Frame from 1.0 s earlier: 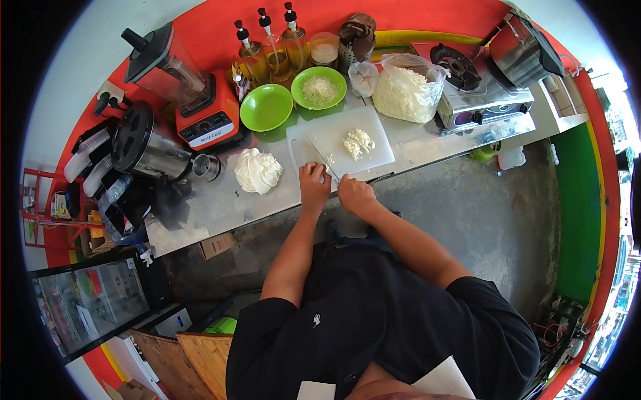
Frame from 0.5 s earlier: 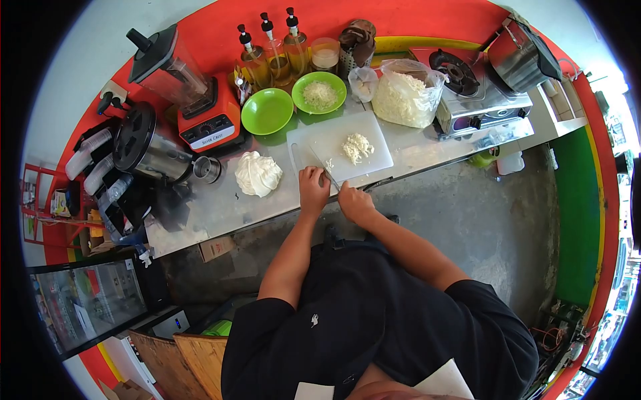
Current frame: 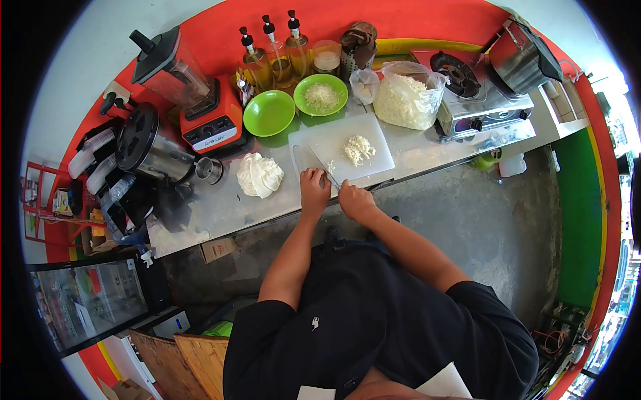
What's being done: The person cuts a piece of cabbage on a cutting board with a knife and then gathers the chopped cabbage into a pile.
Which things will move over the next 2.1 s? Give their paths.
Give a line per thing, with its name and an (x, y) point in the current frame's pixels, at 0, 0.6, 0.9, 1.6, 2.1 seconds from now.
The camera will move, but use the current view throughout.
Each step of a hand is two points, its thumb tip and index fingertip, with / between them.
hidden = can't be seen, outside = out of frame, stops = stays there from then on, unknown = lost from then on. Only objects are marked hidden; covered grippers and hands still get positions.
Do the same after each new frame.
left hand: (324, 178)/(325, 173) (324, 177)/(323, 173) (324, 177)/(323, 174) (322, 179)/(322, 175) (313, 181)/(311, 178)
right hand: (347, 197)/(350, 193) (345, 199)/(348, 194) (344, 197)/(347, 194) (341, 196)/(345, 195) (335, 200)/(344, 197)

